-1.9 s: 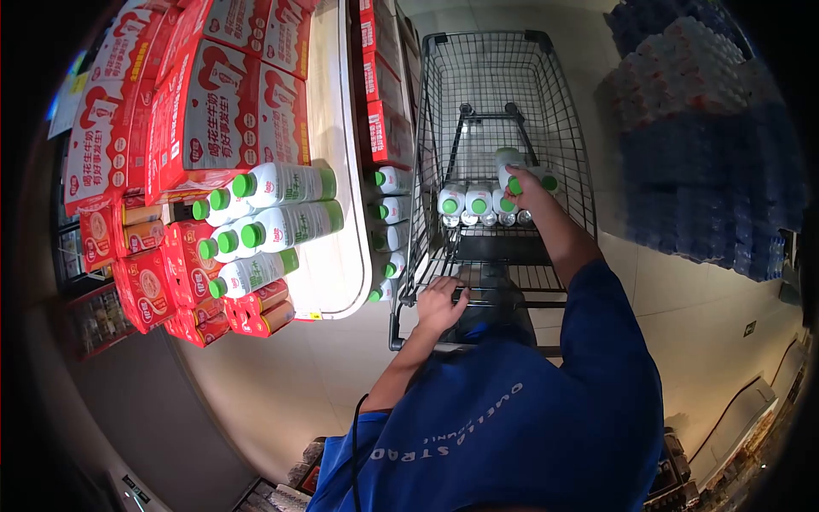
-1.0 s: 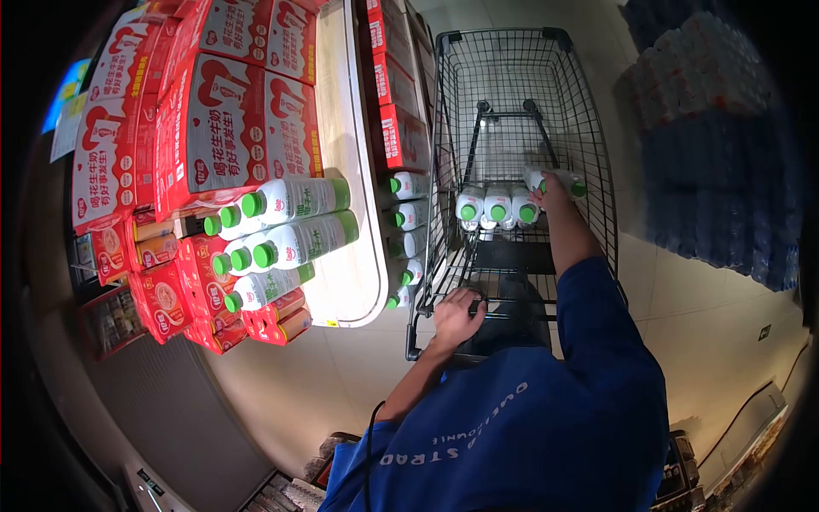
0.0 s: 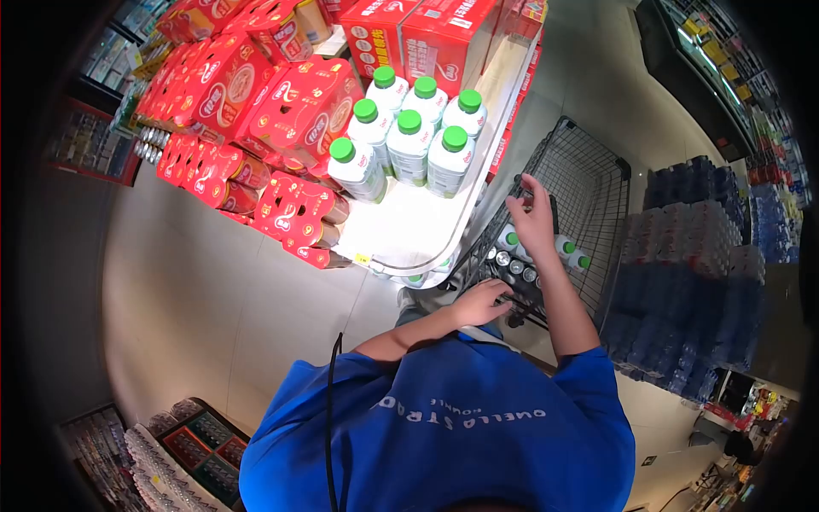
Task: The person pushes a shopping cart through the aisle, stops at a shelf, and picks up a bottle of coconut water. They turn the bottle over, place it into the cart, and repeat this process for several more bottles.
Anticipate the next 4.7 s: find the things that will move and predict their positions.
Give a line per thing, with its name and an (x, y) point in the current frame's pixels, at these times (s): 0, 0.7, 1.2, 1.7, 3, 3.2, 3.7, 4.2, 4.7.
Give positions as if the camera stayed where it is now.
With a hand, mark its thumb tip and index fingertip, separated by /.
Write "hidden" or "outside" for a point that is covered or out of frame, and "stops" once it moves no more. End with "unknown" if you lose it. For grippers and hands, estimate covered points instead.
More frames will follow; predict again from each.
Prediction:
black wire shopping cart: (563, 224) (527, 219) (527, 219) (527, 219) (527, 219) (585, 243) (579, 237) (574, 232) (572, 230)
green-capped coconut water bottle: (358, 170) (354, 175) (368, 236) (447, 283) (501, 299) (538, 264) (541, 236) stops
left hand: (508, 305)/(510, 294) (407, 271)/(410, 268) (364, 254)/(391, 251) (372, 293)/(428, 288) (481, 227)/(504, 239) (500, 267)/(492, 260) (511, 289)/(501, 283) stops
right hand: (510, 198)/(523, 178) (326, 168)/(332, 145) (355, 223)/(361, 211) (486, 240)/(490, 231) (531, 368)/(526, 325) (551, 316)/(553, 292) (546, 227)/(544, 229) (546, 227)/(545, 228) (553, 227)/(549, 231)

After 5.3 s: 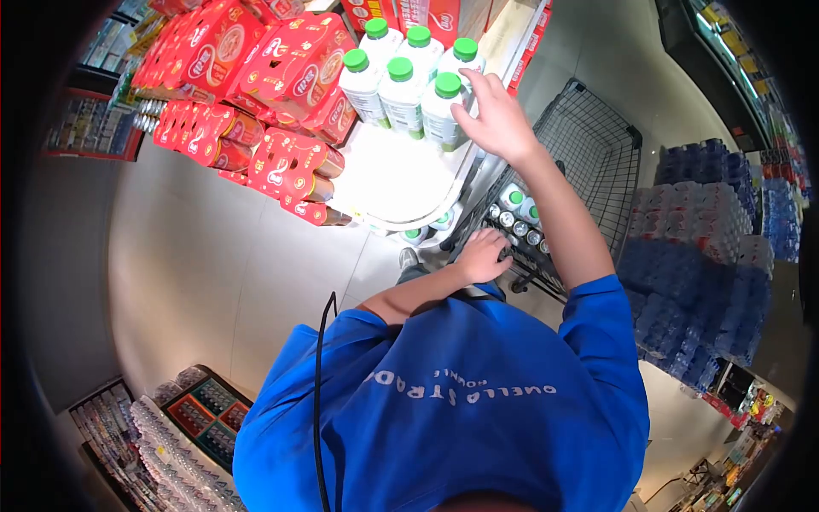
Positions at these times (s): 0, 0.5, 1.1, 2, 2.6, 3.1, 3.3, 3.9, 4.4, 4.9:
green-capped coconut water bottle: (443, 113) (432, 138) (458, 209) (487, 244) (553, 193) (530, 188) (527, 186) (520, 190) (527, 186) (528, 187)
green-capped coconut water bottle: (461, 67) (461, 67) (461, 67) (461, 67) (461, 67) (461, 67) (461, 67) (461, 67) (461, 67) (455, 84)
left hand: (508, 259)/(506, 246) (422, 211)/(435, 212) (396, 205)/(434, 203) (450, 175)/(478, 173) (508, 256)/(507, 229) (491, 261)/(485, 238) (492, 260)/(486, 237) (491, 263)/(483, 245) (488, 266)/(480, 247) (483, 274)/(485, 252)
right hand: (456, 113)/(465, 78) (414, 132)/(426, 116) (482, 155)/(499, 167) (514, 315)/(509, 278) (559, 218)/(552, 211) (534, 180)/(530, 184) (532, 176)/(527, 181) (533, 185)/(525, 189) (536, 171)/(537, 175) (447, 62)/(462, 39)

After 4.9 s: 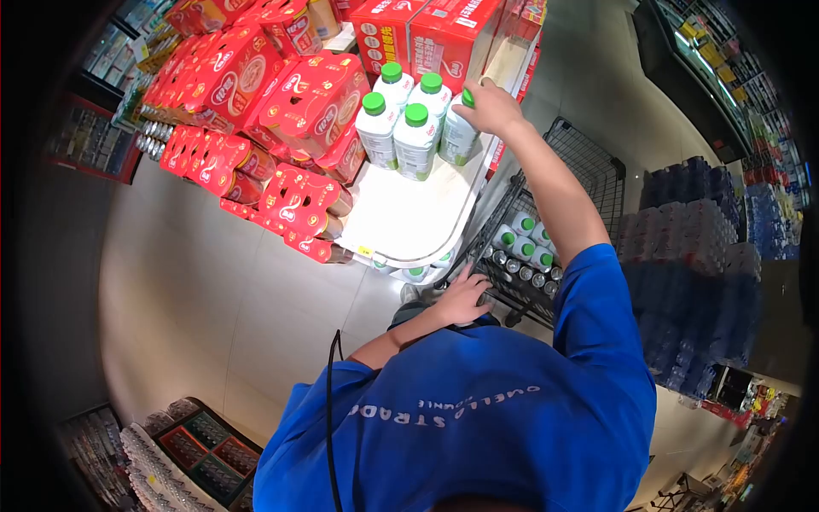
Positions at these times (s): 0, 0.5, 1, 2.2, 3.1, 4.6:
green-capped coconut water bottle: (461, 128) (473, 179) (495, 261) (484, 286) (578, 235) (580, 255)
left hand: (488, 307)/(489, 286) (454, 268)/(454, 261) (437, 276)/(478, 283) (475, 208)/(517, 221) (526, 296)/(515, 288) (523, 294)/(512, 286)
right hand: (457, 109)/(470, 86) (472, 153)/(490, 152) (531, 192)/(539, 208) (516, 339)/(500, 314) (590, 228)/(580, 238) (581, 251)/(592, 245)

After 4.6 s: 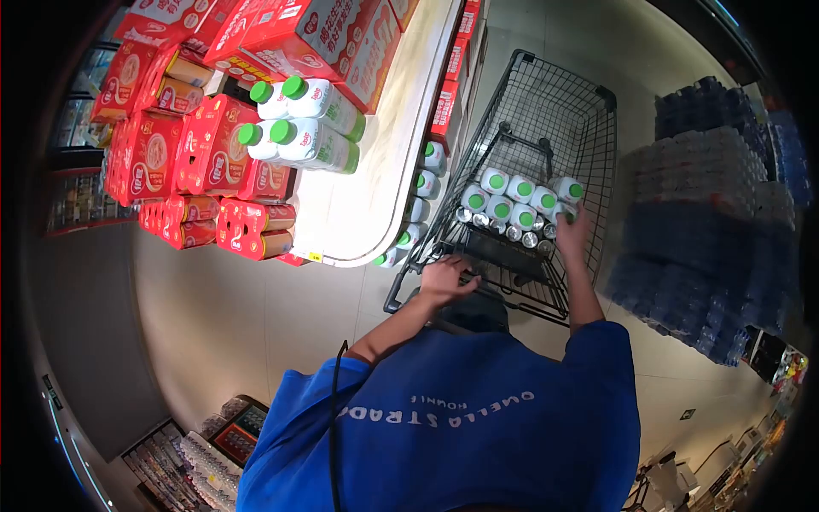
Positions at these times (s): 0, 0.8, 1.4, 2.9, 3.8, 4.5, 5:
black wire shopping cart: (531, 186) (530, 191) (530, 187) (536, 166) (525, 133) stops
green-capped coconut water bottle: (566, 214) (567, 153) stops
left hand: (477, 280)/(467, 271) (430, 280)/(424, 262) (436, 280)/(431, 257) (439, 249)/(440, 232) (452, 217)/(455, 196) (336, 139)/(287, 166) (339, 149)/(295, 172)
right hand: (559, 212)/(574, 202) (532, 319)/(544, 314) (539, 313)/(549, 311) (568, 286)/(576, 270) (584, 245)/(585, 226) (586, 239)/(590, 225) (585, 239)/(590, 224)

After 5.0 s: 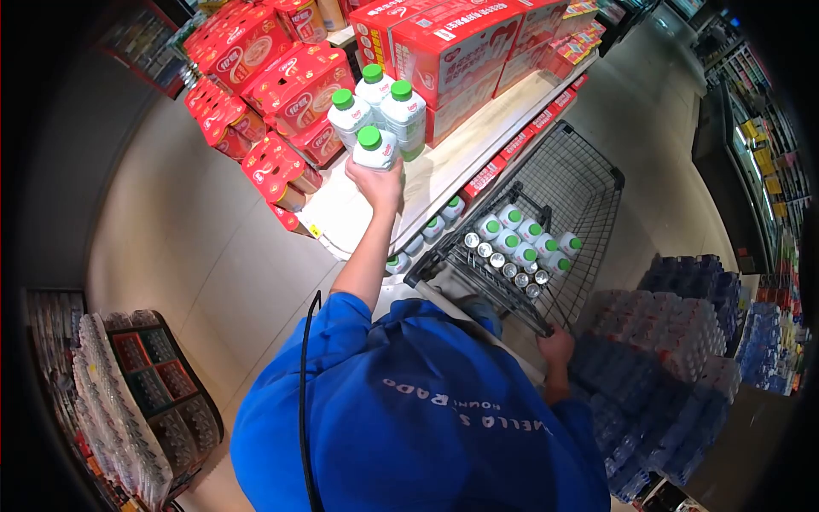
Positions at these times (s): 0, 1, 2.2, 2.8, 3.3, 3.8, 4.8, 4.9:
black wire shopping cart: (537, 228) (546, 229) (546, 229) (546, 229) (549, 219) (557, 222) (552, 221) (550, 222)
green-capped coconut water bottle: (376, 154) (475, 267) (490, 306) (487, 297) (545, 253) (555, 224) (542, 234) (547, 231)
left hand: (401, 160)/(356, 153) (483, 259)/(479, 235) (468, 248)/(475, 260) (479, 235)/(476, 249) (461, 253)/(456, 235) (462, 258)/(461, 242) (457, 264)/(455, 253) (456, 265)/(452, 253)
right hand: (541, 333)/(550, 325) (469, 285)/(478, 259) (503, 355)/(524, 315) (502, 350)/(500, 324) (551, 286)/(544, 282) (562, 216)/(560, 219) (550, 227)/(545, 227) (559, 227)/(552, 226)

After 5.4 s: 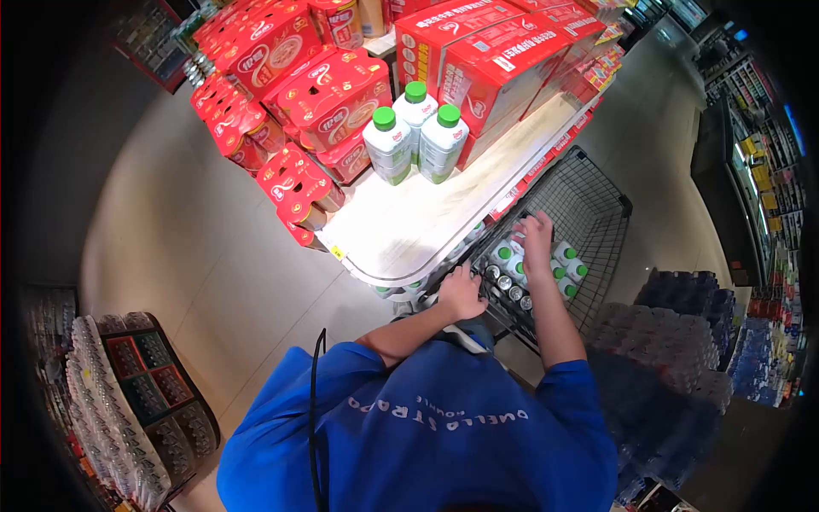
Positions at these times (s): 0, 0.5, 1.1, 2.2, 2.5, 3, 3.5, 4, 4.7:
black wire shopping cart: (561, 250) (540, 234) (542, 240) (554, 246) (554, 246) (554, 246) (568, 255) stops
green-capped coconut water bottle: (389, 146) (381, 152) (401, 187) (454, 286) (429, 301) (474, 292) (547, 237) (535, 233) (540, 239)
left hand: (483, 302)/(474, 282) (457, 328)/(457, 313) (454, 317)/(460, 301) (376, 264)/(415, 267) (351, 236)/(409, 232) (462, 212)/(485, 216) (477, 303)/(478, 286) (481, 300)/(484, 285) (485, 303)/(485, 286)
right hand: (524, 219)/(532, 211) (367, 131)/(370, 103) (399, 162)/(412, 158) (508, 237)/(500, 246) (492, 311)/(477, 317) (503, 336)/(500, 312) (568, 237)/(552, 240) (557, 225)/(547, 226) (559, 233)/(554, 233)

